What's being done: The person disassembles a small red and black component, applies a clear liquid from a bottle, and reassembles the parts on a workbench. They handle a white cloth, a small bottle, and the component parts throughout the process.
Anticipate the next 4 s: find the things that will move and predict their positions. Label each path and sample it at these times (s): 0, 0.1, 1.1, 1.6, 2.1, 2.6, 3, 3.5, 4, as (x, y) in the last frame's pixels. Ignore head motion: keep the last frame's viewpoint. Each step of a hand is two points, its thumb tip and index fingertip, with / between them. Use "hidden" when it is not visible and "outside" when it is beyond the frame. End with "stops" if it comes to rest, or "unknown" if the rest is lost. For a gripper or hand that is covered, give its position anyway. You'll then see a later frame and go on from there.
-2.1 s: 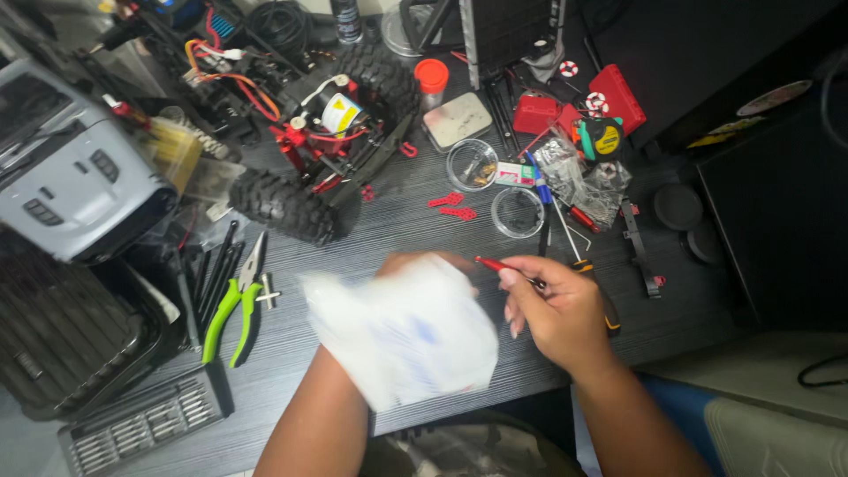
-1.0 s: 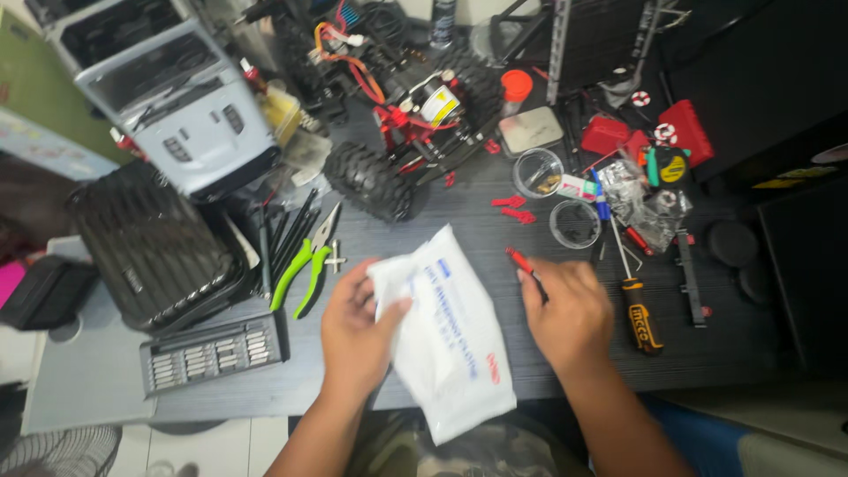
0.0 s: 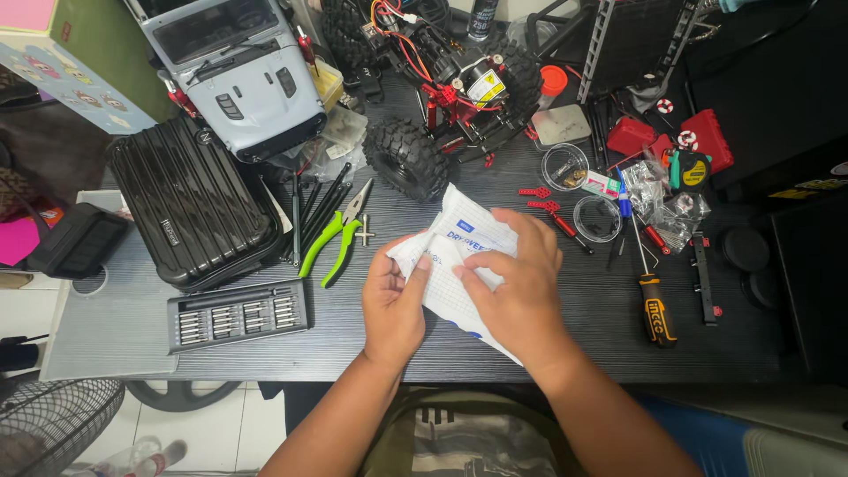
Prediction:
white packet of dry sweeping cloths: (457, 265) (457, 265) (492, 268) (446, 276) (169, 200) (197, 203) stops
white cloth sheet: hidden hidden (566, 243) (663, 215) (519, 256) (468, 331) (514, 311) (542, 275) (558, 256)
left hand: (426, 262)/(421, 238) (426, 261)/(417, 238) (467, 268)/(436, 239) (388, 263)/(354, 238) (101, 189)/outside (471, 339)/(448, 247) (506, 293)/(496, 280) (485, 250)/(471, 245) (445, 244)/(449, 230)
right hand: (457, 275)/(467, 264) (459, 275)/(467, 266) (588, 192)/(567, 190) (771, 169)/(715, 172) (573, 202)/(566, 200) (505, 290)/(504, 281) (532, 304)/(546, 282) (597, 289)/(604, 278) (667, 251)/(667, 245)

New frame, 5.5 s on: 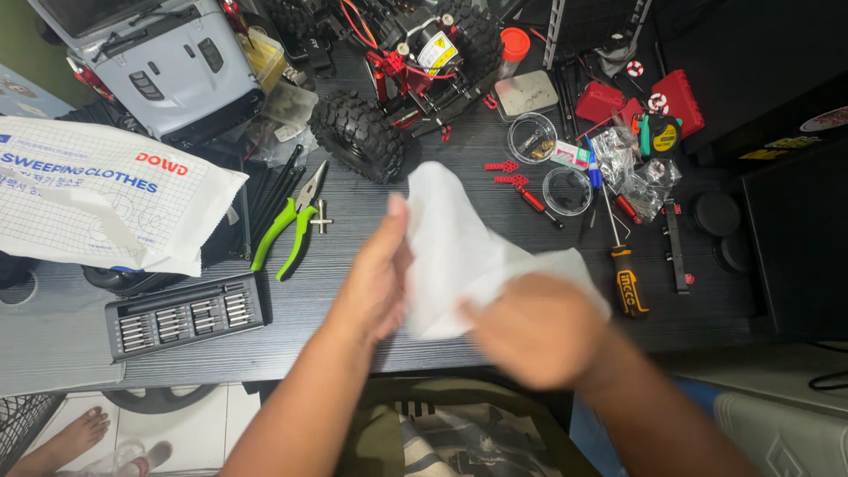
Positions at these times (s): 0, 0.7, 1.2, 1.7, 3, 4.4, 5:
white cloth sheet: (470, 262) (445, 284) stops
red and black shock absorber: (537, 205) (537, 205) (537, 205) (526, 195) (455, 271) (473, 279) (479, 268)
left hand: (440, 242)/(439, 212) (379, 233)/(352, 193) (468, 328)/(463, 265) (476, 336)/(458, 259) (446, 285)/(448, 271) (466, 300)/(459, 285) (391, 281)/(367, 249)
right hand: (491, 321)/(472, 296) (470, 319)/(494, 306) (492, 315)/(511, 298) (521, 199)/(532, 196) (451, 300)/(457, 269) (463, 299)/(461, 283) (489, 278)/(484, 268)

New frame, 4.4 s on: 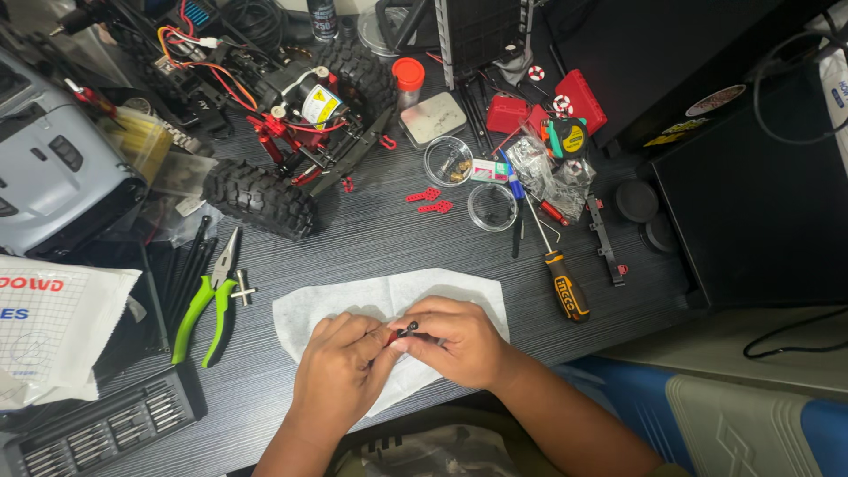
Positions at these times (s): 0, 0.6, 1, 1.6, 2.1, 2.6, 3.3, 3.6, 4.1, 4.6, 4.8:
red and black shock absorber: (400, 333) (416, 310) (431, 300) (437, 281) (466, 260) (194, 338) outside (98, 370) (400, 295) (424, 299) (409, 332)
small clear bottle with blue cap: hidden hidden hidden hidden outside outside outside outside (330, 279) (364, 256) (364, 256)
left hand: (403, 347)/(394, 333) (311, 360)/(273, 338) (180, 363)/(112, 355) outside outside outside outside outside (352, 272)/(333, 261) (383, 305)/(363, 262) (418, 359)/(401, 328)
right hand: (400, 347)/(395, 331) (426, 315)/(419, 305) (439, 302)/(434, 293) (444, 276)/(444, 270) (454, 252)/(455, 250) (218, 335)/(216, 315) outside (143, 364)/(146, 342) (410, 295)/(413, 297) (429, 307)/(419, 293) (424, 331)/(412, 315)

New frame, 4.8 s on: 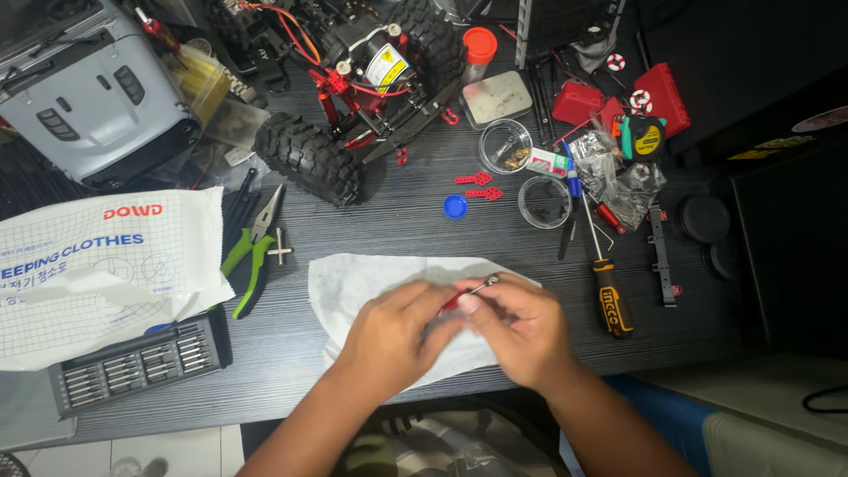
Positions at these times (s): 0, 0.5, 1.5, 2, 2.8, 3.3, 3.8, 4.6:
red and black shock absorber: (464, 295) (449, 288) (442, 285) (446, 286) (462, 326) (453, 323) (449, 283) (459, 310)
small clear bottle with blue cap: (454, 207) (475, 214) (474, 216) (474, 225) stops
left hand: (463, 326)/(453, 291) (447, 300)/(445, 284) (443, 294)/(439, 277) (444, 299)/(441, 281) (458, 338)/(454, 325) (452, 335)/(454, 318) (448, 301)/(447, 281) (460, 321)/(463, 304)
right hand: (471, 302)/(461, 285) (484, 230)/(496, 209) (466, 230)/(479, 207) (480, 252)/(482, 235) (472, 341)/(480, 335) (469, 340)/(474, 326) (492, 319)/(497, 305) (467, 328)/(477, 319)

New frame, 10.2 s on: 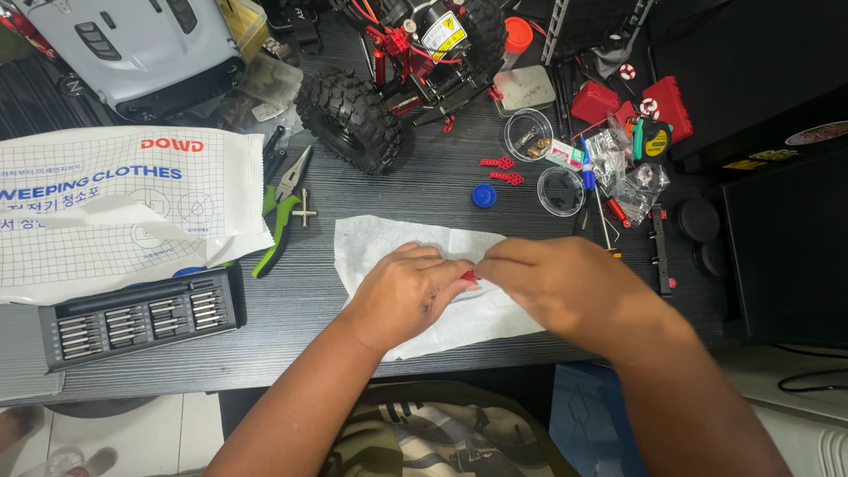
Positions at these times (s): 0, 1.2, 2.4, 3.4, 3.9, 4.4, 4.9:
red and black shock absorber: (470, 276) (473, 271) (473, 271) (458, 263) stops
right hand: (499, 291)/(490, 276) (497, 284)/(494, 263) (495, 284)/(493, 266) (491, 269)/(497, 244) (471, 279)/(470, 259) (487, 270)/(488, 250) (490, 268)/(489, 248)

